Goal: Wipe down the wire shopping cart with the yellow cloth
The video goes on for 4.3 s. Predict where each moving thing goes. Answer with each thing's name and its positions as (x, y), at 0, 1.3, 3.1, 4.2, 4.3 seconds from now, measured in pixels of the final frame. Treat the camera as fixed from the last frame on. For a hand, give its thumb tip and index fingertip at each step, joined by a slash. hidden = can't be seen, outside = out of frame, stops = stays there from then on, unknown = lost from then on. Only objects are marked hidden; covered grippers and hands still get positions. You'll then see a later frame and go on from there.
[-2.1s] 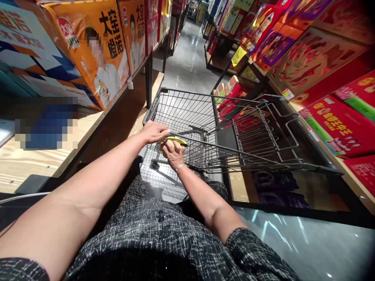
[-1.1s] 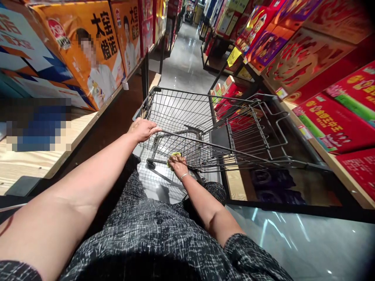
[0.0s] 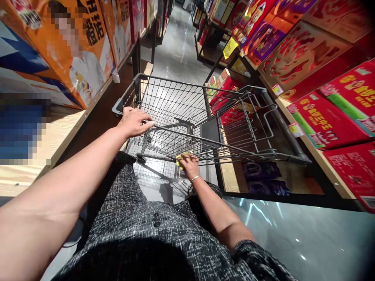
wire shopping cart: (190, 126) (183, 122) (186, 124) (190, 121) (193, 119)
yellow cloth: (184, 159) (273, 157) hidden (266, 148) (263, 148)
left hand: (156, 123)/(151, 123) (184, 137)/(177, 135) (174, 129)/(168, 128) (179, 111)/(173, 103) (181, 113)/(176, 101)
right hand: (183, 163)/(178, 160) (270, 158)/(277, 152) unknown

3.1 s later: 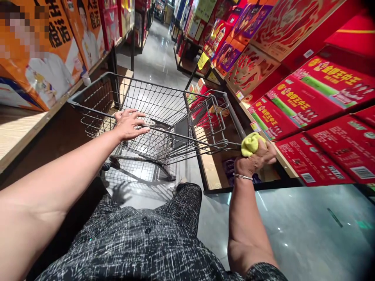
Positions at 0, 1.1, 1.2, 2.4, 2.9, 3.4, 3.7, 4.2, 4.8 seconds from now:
wire shopping cart: (161, 125) (164, 122) (166, 120) (166, 115) stops
yellow cloth: hidden (227, 141) (224, 140) hidden (214, 122) (131, 150) (187, 149) (229, 156) (204, 151)
left hand: (149, 129)/(143, 129) (153, 113)/(148, 107) (156, 115)/(151, 104) (154, 126)/(158, 124) (148, 123)/(155, 121) unknown

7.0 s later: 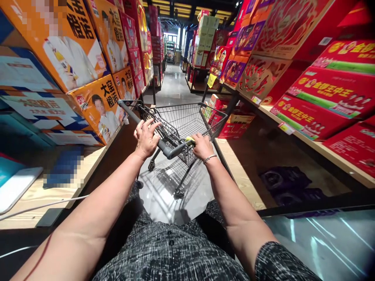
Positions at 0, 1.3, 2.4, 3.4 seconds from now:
wire shopping cart: (182, 134) (185, 142) (185, 153) (176, 146)
yellow cloth: (190, 140) (187, 135) (177, 142) (171, 130)
left hand: (157, 136)/(160, 124) (158, 128)/(153, 129) (154, 128)/(136, 113) (149, 129)/(141, 114)
right hand: (197, 145)/(190, 140) (188, 140)/(185, 134) (179, 145)/(173, 140) (173, 130)/(170, 127)

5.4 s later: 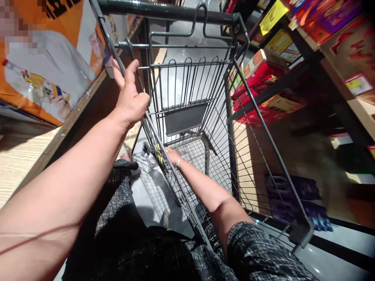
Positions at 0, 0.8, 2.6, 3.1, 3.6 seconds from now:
wire shopping cart: (196, 152) (201, 147) (195, 155) (196, 154) (199, 165)
yellow cloth: (160, 153) (195, 154) (170, 160) (205, 165) (248, 117)
left hand: (147, 98)/(137, 62) (178, 113)/(180, 83) (172, 104)/(173, 86) (174, 104)/(176, 86) (177, 107)/(180, 86)
right hand: (161, 154)/(158, 150) (200, 157)/(195, 152) (171, 167)/(169, 150) (211, 169)/(203, 162) (243, 127)/(239, 117)

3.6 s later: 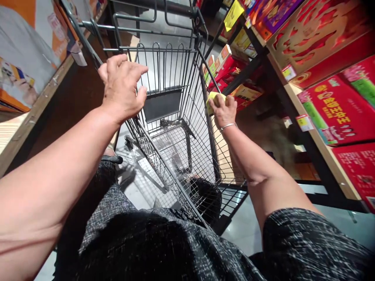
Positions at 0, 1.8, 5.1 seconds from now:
wire shopping cart: (176, 140) (172, 133) (175, 115)
yellow cloth: (214, 101) (173, 168) (187, 161)
left hand: (150, 89)/(150, 70) (166, 118)/(171, 98) (175, 105)/(171, 113)
right hand: (212, 110)/(208, 102) (172, 171)/(173, 166) (191, 158)/(189, 158)

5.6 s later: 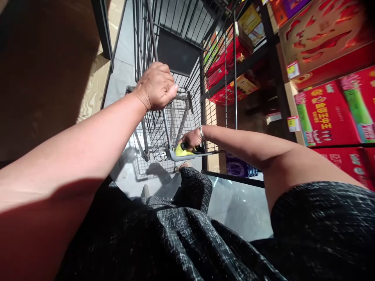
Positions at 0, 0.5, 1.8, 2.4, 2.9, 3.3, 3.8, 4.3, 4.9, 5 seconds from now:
wire shopping cart: (185, 98) (185, 100) (190, 122) (195, 114) (209, 130) (211, 134) (212, 133) (226, 139) (214, 115) hidden
yellow cloth: (183, 150) (194, 151) (220, 172) (242, 132) (193, 95) (145, 90) (161, 91) (23, 85) (36, 79) (20, 87)
left hand: (180, 88)/(173, 97) (178, 97)/(171, 104) (213, 152)/(204, 143) (51, 16)/outside (90, 75)/(76, 64) (92, 106)/(100, 81) (64, 113)/(93, 67) unknown
right hand: (190, 153)/(182, 151) (203, 155)/(196, 154) (219, 176)/(229, 168) (242, 138)/(243, 127) (189, 110)/(215, 68) (152, 111)/(148, 69) (159, 107)/(179, 57) (32, 111)/outside (27, 117)/outside (10, 112)/outside

